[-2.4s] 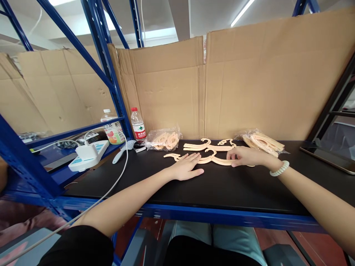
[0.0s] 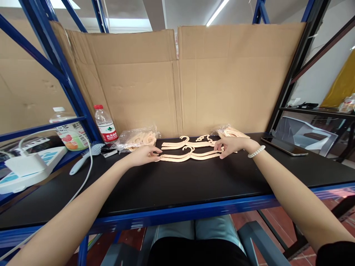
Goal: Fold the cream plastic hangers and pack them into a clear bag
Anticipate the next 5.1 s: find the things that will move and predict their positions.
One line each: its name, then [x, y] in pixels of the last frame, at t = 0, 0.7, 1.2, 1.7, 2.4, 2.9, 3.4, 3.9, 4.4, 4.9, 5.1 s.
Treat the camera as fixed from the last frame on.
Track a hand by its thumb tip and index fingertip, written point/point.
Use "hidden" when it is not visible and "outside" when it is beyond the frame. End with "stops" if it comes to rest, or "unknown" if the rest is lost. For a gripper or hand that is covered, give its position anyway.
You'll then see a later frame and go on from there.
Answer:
cream plastic hanger body with hook: [186, 144] [186, 144] [186, 144] [186, 144] [186, 144] [186, 144] [186, 144] [186, 144] [186, 144] [187, 139] [187, 132]
cream plastic hanger end piece: [201, 139] [201, 139] [201, 139] [201, 139] [201, 139] [202, 138] [206, 134] [184, 132] [160, 133] [151, 132] [150, 132]
left hand: [161, 158]/[162, 154] [163, 159]/[163, 159] [163, 157]/[164, 155] [165, 156]/[166, 157] [167, 157]/[170, 157] [159, 147]/[161, 146] [179, 173]/[181, 157] [184, 142]/[187, 142] [164, 138]/[163, 137] [156, 135]/[156, 134] [156, 135]/[156, 135]

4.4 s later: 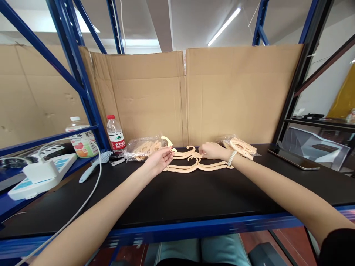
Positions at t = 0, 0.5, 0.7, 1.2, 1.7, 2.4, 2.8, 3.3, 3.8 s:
cream plastic hanger body with hook: [192, 154] [193, 149] [194, 142] [208, 145] [211, 150] [212, 151] [211, 152] [211, 153] [209, 153]
cream plastic hanger end piece: [169, 143] [161, 142] [160, 142] [161, 152] [166, 153] [170, 154] [171, 157] [169, 155] [164, 156]
left hand: [172, 147]/[171, 147] [164, 145]/[164, 144] [164, 145]/[164, 144] [172, 157]/[171, 154] [176, 159]/[175, 160] [178, 163]/[173, 163] [177, 166]/[172, 167] [177, 165]/[170, 166] [177, 166]/[169, 164]
right hand: [204, 155]/[203, 157] [206, 154]/[206, 155] [209, 145]/[207, 145] [216, 151]/[215, 154] [213, 156]/[220, 160] [213, 157]/[219, 161] [213, 157]/[220, 162] [212, 159]/[220, 163] [210, 159]/[217, 165]

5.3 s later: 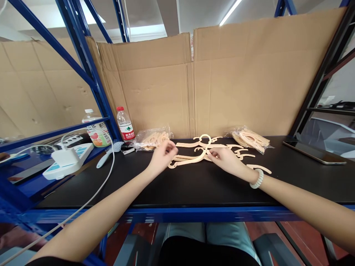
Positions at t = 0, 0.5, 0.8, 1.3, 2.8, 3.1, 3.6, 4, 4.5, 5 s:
cream plastic hanger end piece: [169, 163] [163, 159] [162, 158] [163, 157] [164, 158] [164, 158] [162, 158] [167, 158] [172, 159] [172, 159]
left hand: [178, 150]/[177, 151] [179, 161]/[182, 163] [180, 159]/[183, 161] [185, 164]/[185, 154] [190, 167]/[187, 153] [189, 165]/[186, 153] [179, 159]/[184, 152] [178, 156]/[182, 148] [170, 148]/[172, 145] [178, 161]/[181, 152]
right hand: [208, 153]/[216, 160] [207, 159]/[207, 158] [221, 157]/[212, 148] [214, 155]/[213, 149] [212, 159]/[213, 149] [213, 158]/[214, 148] [232, 158]/[226, 149] [236, 156]/[229, 151] [242, 148]/[239, 147] [244, 158]/[235, 149]

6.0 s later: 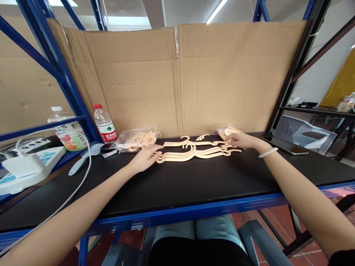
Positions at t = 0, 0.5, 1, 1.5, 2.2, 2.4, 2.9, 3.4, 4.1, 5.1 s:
cream plastic hanger body with hook: [186, 142] [186, 142] [186, 142] [186, 142] [186, 142] [186, 142] [187, 143] [187, 137] [195, 129] [203, 140]
cream plastic hanger end piece: [201, 137] [201, 137] [201, 137] [201, 137] [201, 123] [186, 120] [157, 136] [154, 137] [154, 137] [155, 143]
left hand: [161, 152]/[165, 148] [154, 150]/[157, 148] [157, 151]/[160, 151] [161, 153]/[163, 154] [168, 155]/[171, 153] [182, 147]/[184, 142] [167, 135]/[164, 141] [168, 137]/[164, 141] [168, 143]/[167, 144] [168, 150]/[166, 151]
right hand: [230, 144]/[224, 143] [228, 140]/[224, 142] [222, 140]/[218, 141] [205, 138]/[199, 138] [202, 125]/[201, 125] [192, 124]/[194, 123] [194, 141]/[191, 141] [200, 142]/[200, 142] [204, 135]/[202, 137] [206, 145]/[208, 151]

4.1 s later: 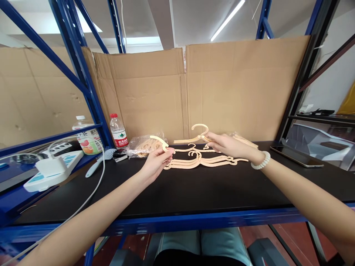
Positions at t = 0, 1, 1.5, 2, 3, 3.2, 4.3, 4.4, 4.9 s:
cream plastic hanger body with hook: [201, 137] [208, 147] [209, 148] [210, 149] [207, 148] [206, 148] [207, 146] [205, 150] [200, 159]
cream plastic hanger end piece: [163, 143] [164, 150] [169, 152] [168, 152] [163, 152] [161, 154] [162, 153] [161, 157] [160, 165]
left hand: [175, 150]/[174, 150] [175, 156]/[173, 157] [178, 161]/[177, 162] [176, 161]/[173, 160] [176, 164]/[171, 161] [175, 160]/[169, 159] [158, 148]/[154, 150] [159, 149]/[157, 150] [155, 169]/[153, 169]
right hand: [209, 143]/[207, 145] [211, 153]/[213, 158] [212, 152]/[209, 156] [212, 152]/[210, 158] [208, 152]/[207, 158] [207, 152]/[204, 156] [207, 147]/[209, 150] [205, 151]/[206, 154] [203, 162]/[203, 161]

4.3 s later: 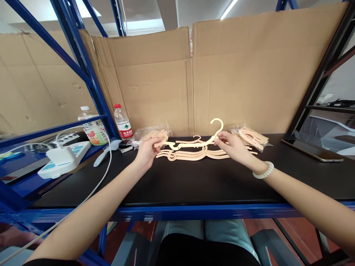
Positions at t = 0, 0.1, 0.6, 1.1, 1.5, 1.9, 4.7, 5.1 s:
cream plastic hanger body with hook: [214, 138] [211, 142] [206, 152] [204, 156] [206, 157] stops
cream plastic hanger end piece: [167, 144] [166, 148] [165, 157] [164, 160] [162, 160] stops
left hand: [163, 140]/[159, 141] [163, 141]/[161, 142] [160, 160]/[157, 161] [161, 158]/[158, 156] [180, 162]/[180, 165] [183, 160]/[186, 158] [185, 162]/[189, 151] [184, 162]/[189, 151]
right hand: [214, 139]/[215, 143] [211, 143]/[213, 146] [209, 154]/[208, 154] [215, 147]/[215, 147] [213, 160]/[217, 162] [212, 154]/[213, 153] unknown

